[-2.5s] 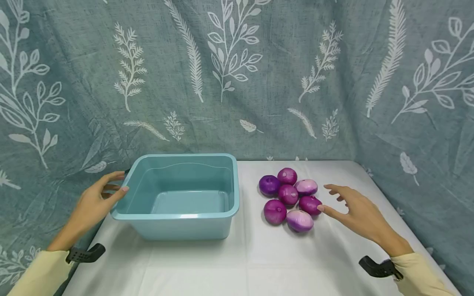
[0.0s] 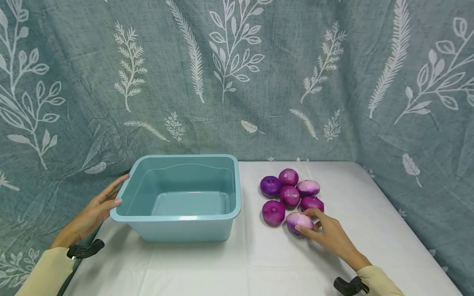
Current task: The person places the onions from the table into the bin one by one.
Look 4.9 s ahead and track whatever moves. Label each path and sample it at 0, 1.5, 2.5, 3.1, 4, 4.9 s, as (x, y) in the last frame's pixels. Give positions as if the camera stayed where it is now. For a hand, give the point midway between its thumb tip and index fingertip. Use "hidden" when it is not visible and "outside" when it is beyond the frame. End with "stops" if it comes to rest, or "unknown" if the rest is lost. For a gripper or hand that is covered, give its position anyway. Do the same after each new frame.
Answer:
large pale pink and purple onion: (299, 223) (298, 205) (269, 188) (251, 180) (228, 183) (213, 214)
right hand: (304, 218) (303, 201) (275, 185) (258, 177) (235, 182) (242, 189)

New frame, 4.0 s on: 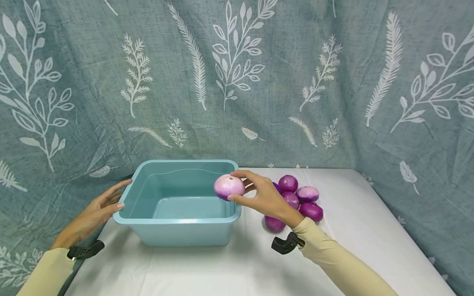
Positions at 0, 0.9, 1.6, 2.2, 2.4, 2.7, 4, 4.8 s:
large pale pink and purple onion: (229, 187) (214, 217) stops
dark magenta onion: (311, 212) (311, 212) (311, 212) (311, 212) (311, 212) (311, 212) (313, 210) (302, 198)
right hand: (236, 186) (242, 192) (298, 195) (317, 205) (317, 206) (316, 205) (318, 206) (308, 195)

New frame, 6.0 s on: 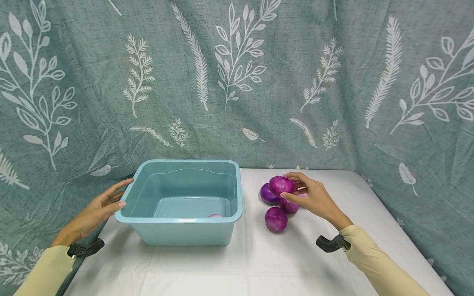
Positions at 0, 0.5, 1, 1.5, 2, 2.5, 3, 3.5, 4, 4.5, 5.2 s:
dark magenta onion: (281, 187) (269, 184) (255, 181) (242, 178) (233, 181) (226, 186) (218, 200) stops
right hand: (287, 184) (275, 182) (262, 179) (249, 177) (240, 180) (232, 186) (247, 183) (290, 180) (308, 188) (309, 190) (313, 186)

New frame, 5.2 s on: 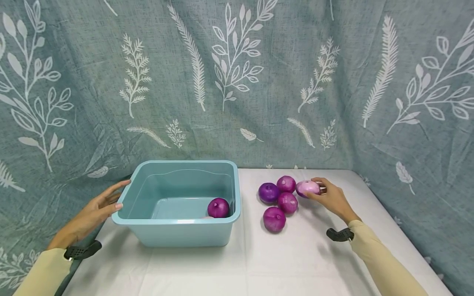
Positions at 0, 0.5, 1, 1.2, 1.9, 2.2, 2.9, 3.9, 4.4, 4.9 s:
pale pink and purple onion: (308, 189) (295, 182) (285, 179) (280, 178) (257, 178) (249, 178) (232, 181) (219, 211) stops
right hand: (311, 185) (300, 179) (288, 177) (284, 177) (263, 177) (256, 177) (240, 179) (228, 193) (262, 180) (283, 186)

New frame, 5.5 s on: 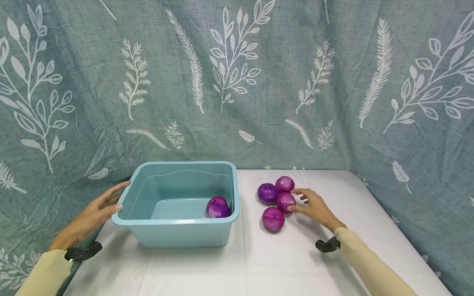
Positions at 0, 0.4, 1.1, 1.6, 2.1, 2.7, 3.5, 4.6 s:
round magenta onion: (286, 202) (286, 202) (287, 202) (290, 200) (292, 196) (285, 190) (274, 187) (248, 182)
right hand: (293, 197) (294, 200) (289, 200) (293, 198) (295, 194) (289, 189) (278, 185) (255, 181)

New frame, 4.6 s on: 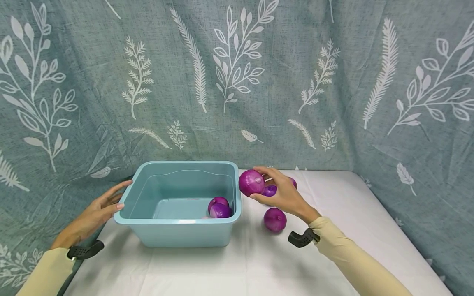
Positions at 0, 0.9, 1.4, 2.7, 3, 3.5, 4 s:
round magenta onion: (251, 183) (227, 193) (200, 206) stops
right hand: (257, 182) (235, 191) (235, 195) (283, 211) (281, 216) stops

